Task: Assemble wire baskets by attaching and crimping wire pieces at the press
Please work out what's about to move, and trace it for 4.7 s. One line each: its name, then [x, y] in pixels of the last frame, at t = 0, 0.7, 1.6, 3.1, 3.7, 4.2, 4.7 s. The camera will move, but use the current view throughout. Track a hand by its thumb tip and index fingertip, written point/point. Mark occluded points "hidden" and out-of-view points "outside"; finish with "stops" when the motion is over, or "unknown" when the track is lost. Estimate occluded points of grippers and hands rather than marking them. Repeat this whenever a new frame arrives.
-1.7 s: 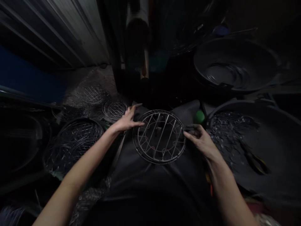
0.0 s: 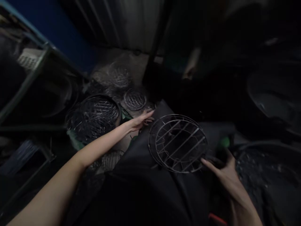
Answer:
round wire grate with straight bars: [179, 144] [176, 142] [183, 144] [210, 107] [213, 102] [210, 102] [207, 101]
looped wire basket frame: [177, 145] [173, 146] [179, 147] [204, 117] [207, 111] [205, 110] [201, 110]
left hand: [153, 112]/[153, 111] [155, 135]/[151, 111] [159, 129]/[154, 107] [183, 87]/[169, 70] [185, 83]/[171, 67] [185, 83]/[184, 71] [183, 83]/[172, 64]
right hand: [199, 155]/[222, 146] [196, 159]/[224, 147] [206, 158]/[239, 148] [254, 120]/[279, 111] [251, 113]/[282, 105] [246, 115]/[275, 108] [247, 116]/[278, 111]

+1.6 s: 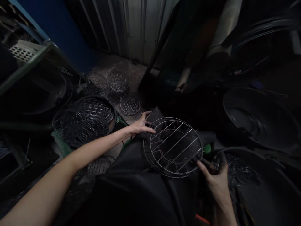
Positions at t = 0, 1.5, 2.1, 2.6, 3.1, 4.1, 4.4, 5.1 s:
round wire grate with straight bars: [176, 147] [200, 116] [202, 112] [199, 113] [197, 111] [162, 118] [156, 112] [159, 104]
looped wire basket frame: [173, 149] [194, 124] [196, 119] [194, 119] [191, 118] [161, 121] [156, 117] [159, 109]
left hand: [157, 132]/[152, 112] [180, 98]/[168, 83] [181, 95]/[170, 81] [181, 95]/[180, 86] [180, 94]/[170, 78] [140, 112]/[128, 95] [135, 109]/[123, 95] [137, 101]/[123, 87]
right hand: [195, 160]/[220, 152] [230, 128]/[246, 124] [229, 123]/[248, 119] [225, 124]/[244, 122] [226, 125]/[246, 124] [190, 118]/[207, 106] [184, 109]/[199, 96] [188, 100]/[193, 87]

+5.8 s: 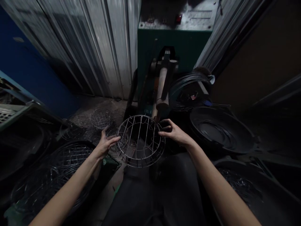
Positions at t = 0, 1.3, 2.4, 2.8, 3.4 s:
round wire grate with straight bars: [140, 138] [142, 139] [142, 167] [144, 183] [151, 193]
looped wire basket frame: [141, 143] [144, 145] [141, 171] [141, 187] [146, 194]
left hand: [120, 137]/[109, 126] [123, 141]/[111, 132] [119, 166]/[106, 147] [114, 176]/[116, 175] [140, 178]/[138, 168]
right hand: [158, 132]/[160, 124] [160, 130]/[161, 120] [161, 165]/[172, 145] [160, 181]/[172, 161] [151, 193]/[141, 190]

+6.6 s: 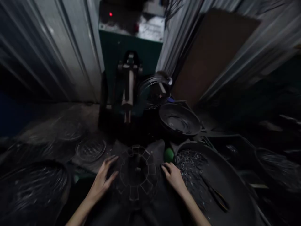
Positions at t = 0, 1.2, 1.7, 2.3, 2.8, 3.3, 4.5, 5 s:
looped wire basket frame: [137, 173] [137, 173] [137, 173] [137, 173] [137, 173] [143, 172] [145, 172] [148, 165]
large wire ring: hidden hidden hidden hidden [183, 116] [161, 165] [140, 169] [141, 171]
left hand: [117, 166]/[119, 154] [129, 173]/[132, 159] [130, 173]/[133, 160] [129, 174]/[132, 160] [130, 173]/[132, 159] [114, 161]/[123, 151] [114, 169]/[117, 159] [120, 174]/[119, 164]

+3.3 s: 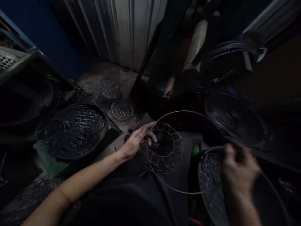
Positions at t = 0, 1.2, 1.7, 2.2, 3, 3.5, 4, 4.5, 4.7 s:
looped wire basket frame: [164, 148] [161, 148] [167, 144] [165, 148] [168, 144] [174, 144] [160, 146] [161, 141] [159, 131]
large wire ring: [188, 152] [161, 143] [162, 146] [161, 148] [163, 141] [167, 139] [161, 139] [174, 134] [175, 129]
left hand: [149, 127]/[156, 122] [138, 133]/[142, 127] [142, 139]/[143, 131] [137, 137]/[141, 131] [142, 135]/[143, 128] [143, 135]/[143, 128] [152, 113]/[155, 111] [174, 115]/[172, 117] [164, 116]/[164, 115]
right hand: [216, 142]/[216, 136] [183, 141]/[182, 137] unknown

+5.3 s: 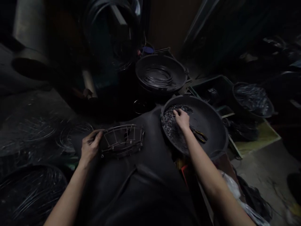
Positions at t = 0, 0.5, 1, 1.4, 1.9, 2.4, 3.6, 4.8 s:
looped wire basket frame: [122, 139] [119, 143] [117, 144] [113, 137] [112, 142] [110, 138] [88, 109] [118, 131]
large wire ring: [122, 134] [117, 138] [116, 139] [112, 131] [111, 138] [108, 133] [86, 106] [116, 127]
small bent wire clip: [175, 112] [175, 117] [133, 130] [128, 116] [126, 124] [120, 122] [94, 91] [124, 114]
left hand: [103, 132]/[106, 131] [110, 153]/[96, 128] [109, 149]/[104, 135] [96, 147]/[84, 133] [105, 156]/[92, 137] [110, 150]/[101, 129] [91, 122]/[77, 107] [115, 145]/[107, 119]
right hand: [172, 109]/[172, 111] [172, 116]/[176, 117] [133, 133]/[137, 134] [153, 121]/[156, 120] [119, 140]/[125, 141] [108, 137]/[114, 140] [88, 113]/[93, 115] [169, 131]/[171, 128]

